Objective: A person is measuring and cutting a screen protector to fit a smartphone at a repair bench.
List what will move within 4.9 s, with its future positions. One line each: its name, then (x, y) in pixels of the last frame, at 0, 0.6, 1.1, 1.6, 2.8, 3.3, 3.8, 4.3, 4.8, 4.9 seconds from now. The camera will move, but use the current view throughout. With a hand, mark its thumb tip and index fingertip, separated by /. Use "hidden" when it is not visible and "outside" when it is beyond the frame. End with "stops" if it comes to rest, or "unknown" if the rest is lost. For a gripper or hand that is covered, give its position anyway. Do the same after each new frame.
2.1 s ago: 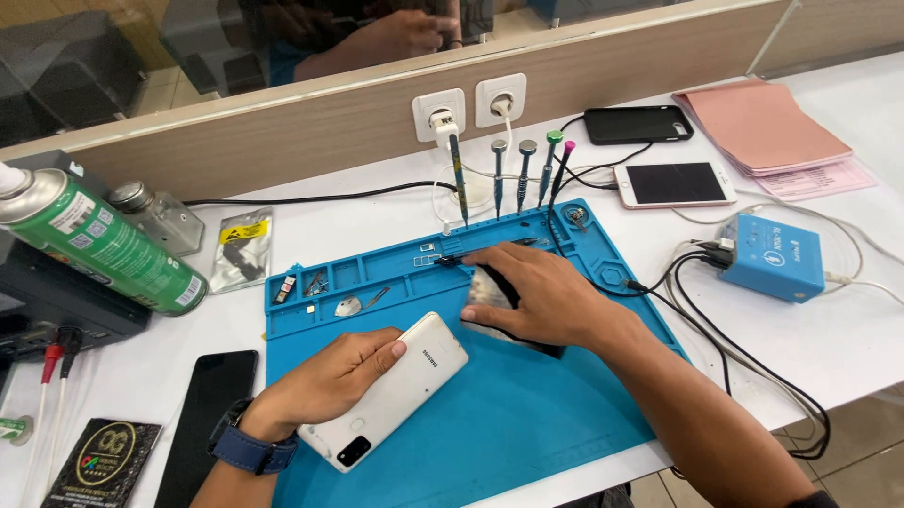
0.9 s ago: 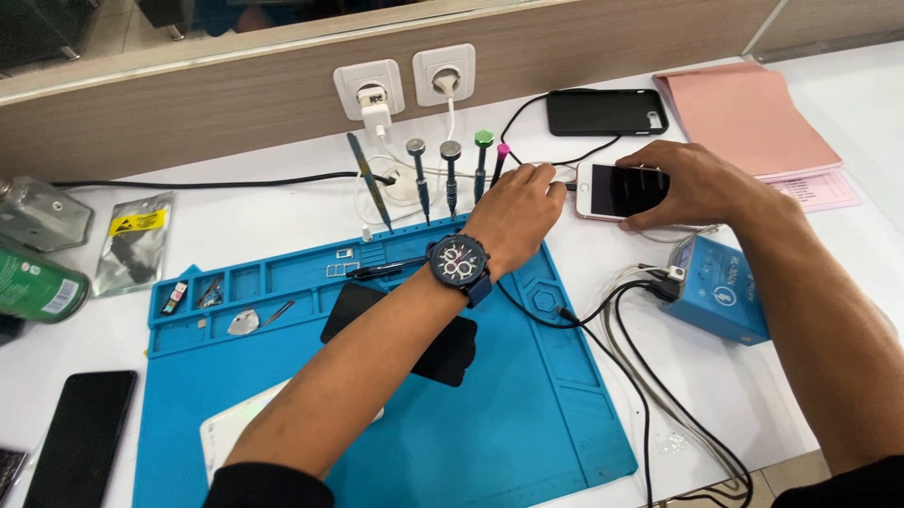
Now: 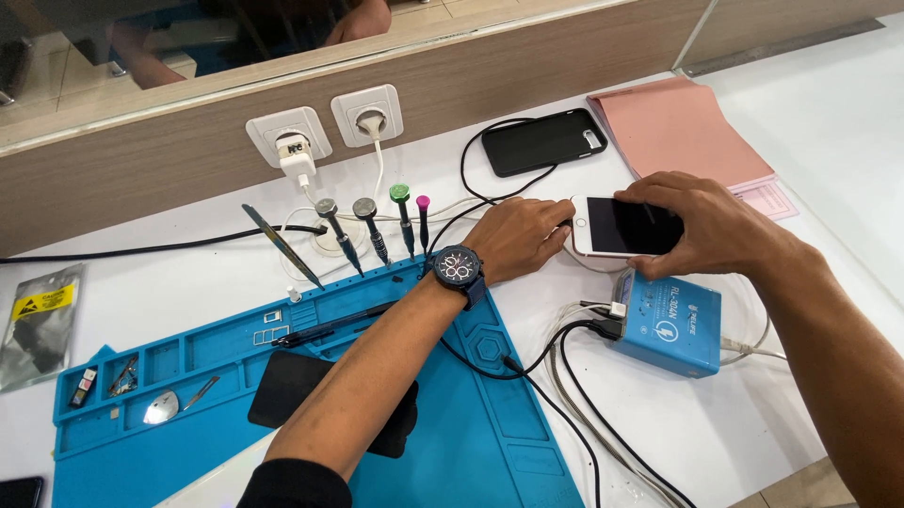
white iPhone: (633, 227) (711, 225) (719, 222) (752, 295) outside (190, 459) (173, 369) (152, 368) (145, 377) (139, 409)
black phone case: (544, 141) (558, 138) (571, 164) (603, 209) (299, 446) (273, 341) (229, 307) (241, 315) (248, 324) (262, 337)
black charging cable: (473, 183) (575, 184) stops
left hand: (567, 229)/(563, 222) (537, 136)/(525, 123) (530, 135)/(540, 120) (604, 200)/(566, 186) (278, 375)/(348, 400) (248, 308)/(284, 319) (186, 301)/(215, 274) (183, 346)/(209, 276) (190, 356)/(217, 284) (210, 374)/(234, 308)
right hand: (636, 266)/(618, 197) (702, 273)/(696, 190) (701, 271)/(698, 179) (709, 335)/(713, 225) (384, 468)/(268, 467) (335, 409)/(224, 403) (302, 409)/(306, 355) (314, 417)/(315, 385) (315, 396)/(317, 395) (317, 386)/(309, 359)

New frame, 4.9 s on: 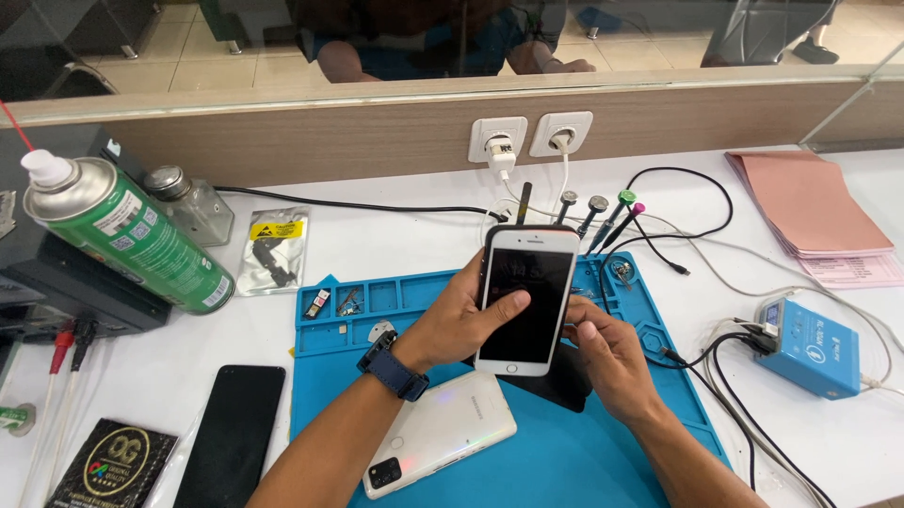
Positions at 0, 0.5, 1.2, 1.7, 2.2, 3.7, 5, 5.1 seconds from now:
white Samsung phone: (441, 433) (441, 433) (441, 433) (441, 433) (441, 433) (441, 433) (424, 420) (419, 413)
black and gold screen protector sheet: (551, 381) (551, 381) (551, 381) (551, 381) (551, 381) (551, 381) (585, 365) (570, 365)
white iPhone: (524, 301) (593, 330) (612, 308) (585, 302) (535, 326) hidden hidden hidden
black phone case: (524, 282) (594, 330) (610, 305) (585, 300) (535, 326) hidden hidden hidden
left hand: (526, 295)/(533, 252) (569, 381)/(575, 339) (553, 329)/(553, 324) (525, 294)/(523, 286) (475, 239)/(486, 226) (462, 256)/(470, 264) (481, 467)/(447, 378) (470, 423)/(449, 356)
right hand: (581, 324)/(548, 308) (660, 280)/(628, 277) (694, 280)/(665, 276) (649, 297)/(643, 285) (594, 325)/(544, 272) unknown

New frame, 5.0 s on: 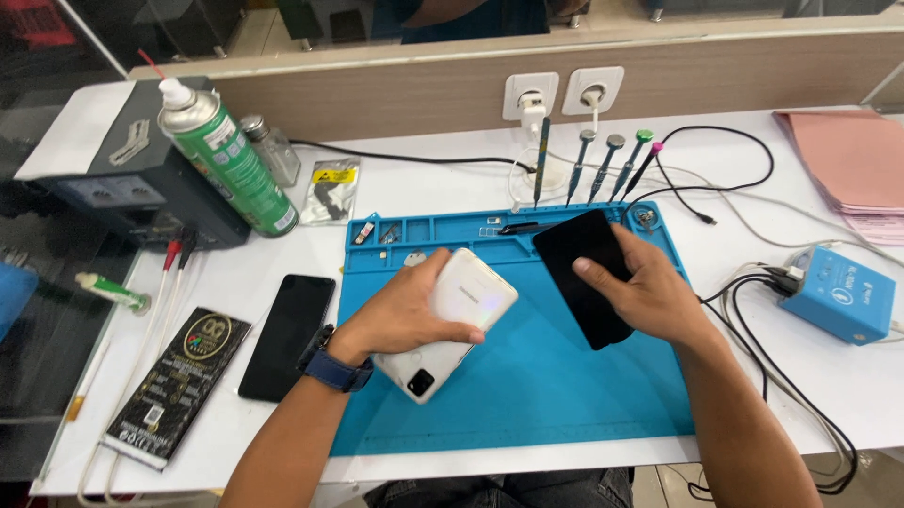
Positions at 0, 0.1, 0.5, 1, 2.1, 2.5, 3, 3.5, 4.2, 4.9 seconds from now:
white Samsung phone: (445, 325) (441, 317) (446, 320) (450, 334) (459, 325) (472, 306) (475, 307) (493, 303) (503, 292) (475, 305)
black and gold screen protector sheet: (588, 278) (574, 279) (563, 310) (552, 326) (551, 308) (552, 317) (529, 329) (542, 324) (575, 318) (535, 320)
left hand: (484, 341)/(463, 279) (476, 304)/(465, 259) (459, 289)/(471, 256) (458, 299)/(474, 265) (465, 325)/(478, 281) (439, 294)/(488, 268) (446, 304)/(489, 272) (454, 311)/(496, 280) (452, 311)/(500, 275) (426, 303)/(484, 275)
right hand: (580, 262)/(577, 251) (568, 272)/(565, 264) (518, 260)/(518, 253) (520, 283)/(519, 271) (531, 292)/(520, 285) (513, 298)/(509, 292) (492, 301)/(485, 296) (505, 302)/(489, 305) (513, 297)/(507, 295) (476, 294)/(467, 289)

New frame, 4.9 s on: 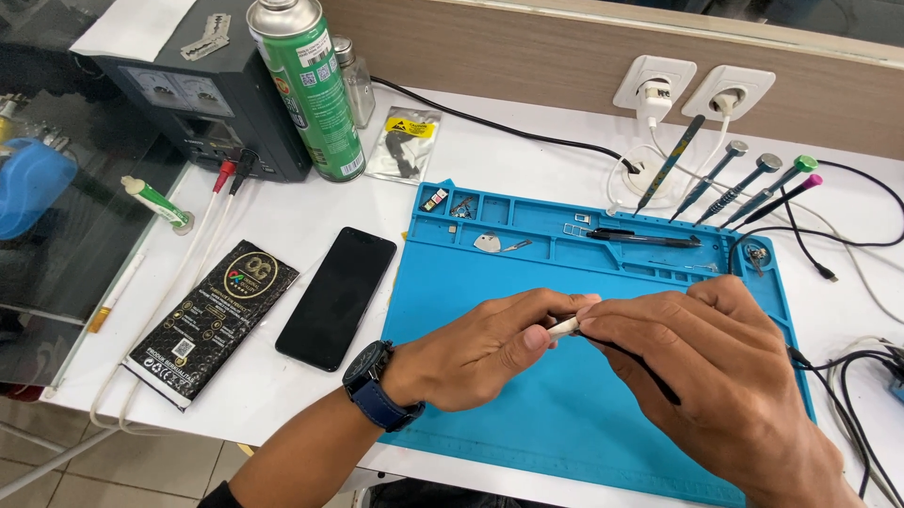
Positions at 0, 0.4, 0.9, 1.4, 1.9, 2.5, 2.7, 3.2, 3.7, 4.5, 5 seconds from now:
white Samsung phone: (564, 327) (570, 325) (582, 329) (584, 330) (568, 336) (562, 286) (503, 229) (486, 244) (497, 262) (503, 266) (492, 261)
black and gold screen protector sheet: (650, 371) (653, 377) (692, 363) (793, 336) (830, 335) (699, 394) (600, 377) (574, 377) (581, 373) (587, 387) (596, 386)
left hand: (541, 329)/(595, 301) (545, 331)/(596, 303) (550, 339)/(600, 311) (553, 344)/(602, 313) (546, 326)/(617, 318) (484, 236)/(493, 195) (428, 179)/(486, 153) (435, 196)/(510, 195) (454, 215)/(527, 222) (464, 212)/(534, 220) (451, 204)/(518, 211)
right hand: (597, 329)/(592, 322) (601, 332)/(591, 330) (616, 339)/(589, 330) (626, 334)/(593, 339) (628, 341)/(599, 340) (660, 325)/(655, 306) (573, 291)/(571, 292) (527, 304)/(529, 319) (540, 302)/(541, 313) (541, 314)/(543, 323) (551, 310)/(552, 321)

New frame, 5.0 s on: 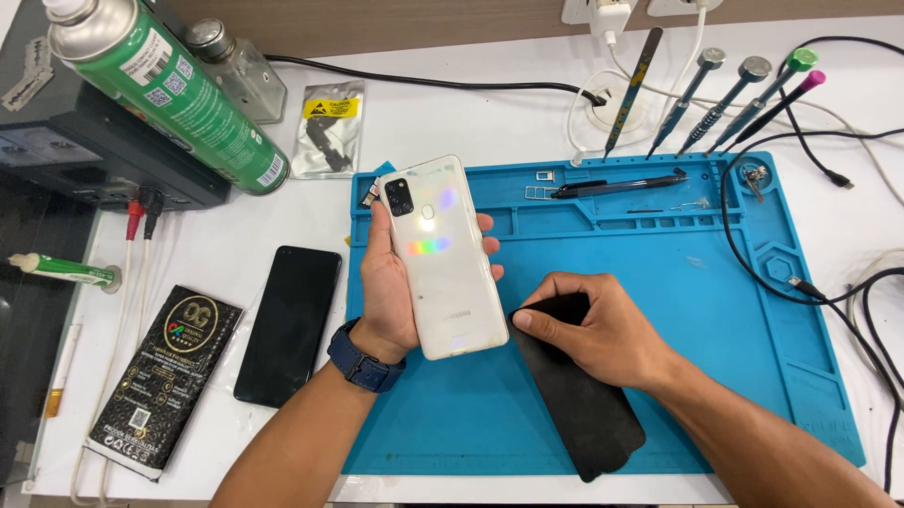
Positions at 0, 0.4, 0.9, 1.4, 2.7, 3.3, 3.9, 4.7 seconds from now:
white Samsung phone: (444, 258) (442, 259) (441, 258) (432, 252) (425, 252) (425, 256) (444, 297) (449, 282)
left hand: (380, 205)/(462, 192) (377, 207)/(452, 185) (372, 207)/(449, 183) (357, 212)/(443, 184) (346, 225)/(433, 181) (348, 237)/(436, 183) (372, 340)/(454, 243) (414, 229)/(475, 231)
right hand: (515, 309)/(520, 317) (510, 320)/(515, 325) (515, 324)/(518, 327) (522, 317)/(525, 321) (521, 318)/(521, 321) (518, 318)/(518, 322) (515, 309)/(519, 316) (551, 311)/(538, 313)

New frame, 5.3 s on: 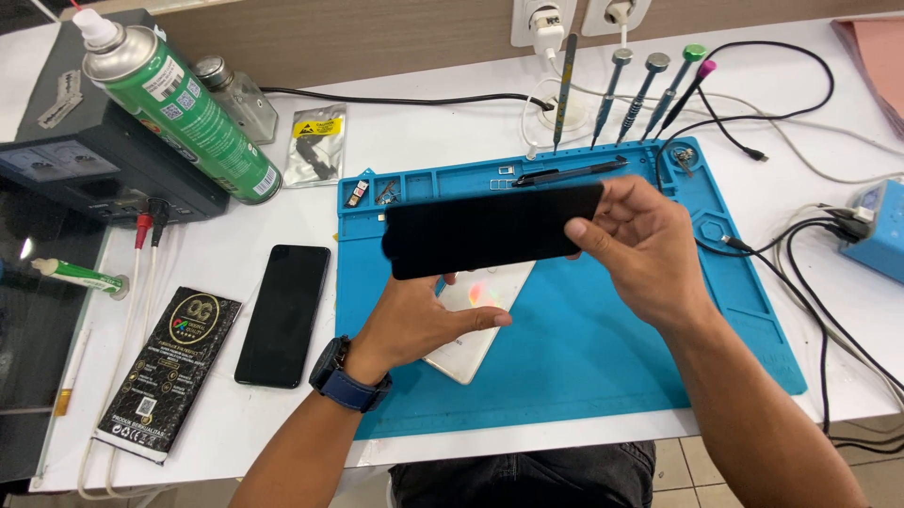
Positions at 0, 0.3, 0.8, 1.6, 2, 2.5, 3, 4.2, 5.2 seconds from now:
black and gold screen protector sheet: (492, 230) (544, 365) (585, 393) (572, 394) (563, 387) (556, 392) (554, 395) (547, 414) (509, 429)
left hand: (507, 317)/(461, 281) (512, 441)/(501, 392) (570, 427)/(564, 407) (565, 434)/(549, 431) (556, 425)/(546, 402) (551, 428)/(544, 410) (548, 430)/(542, 412) (533, 451)/(527, 456) (524, 474)/(500, 419)
right hand: (575, 232)/(584, 197) (668, 358)/(647, 373) outside outside outside outside outside outside outside

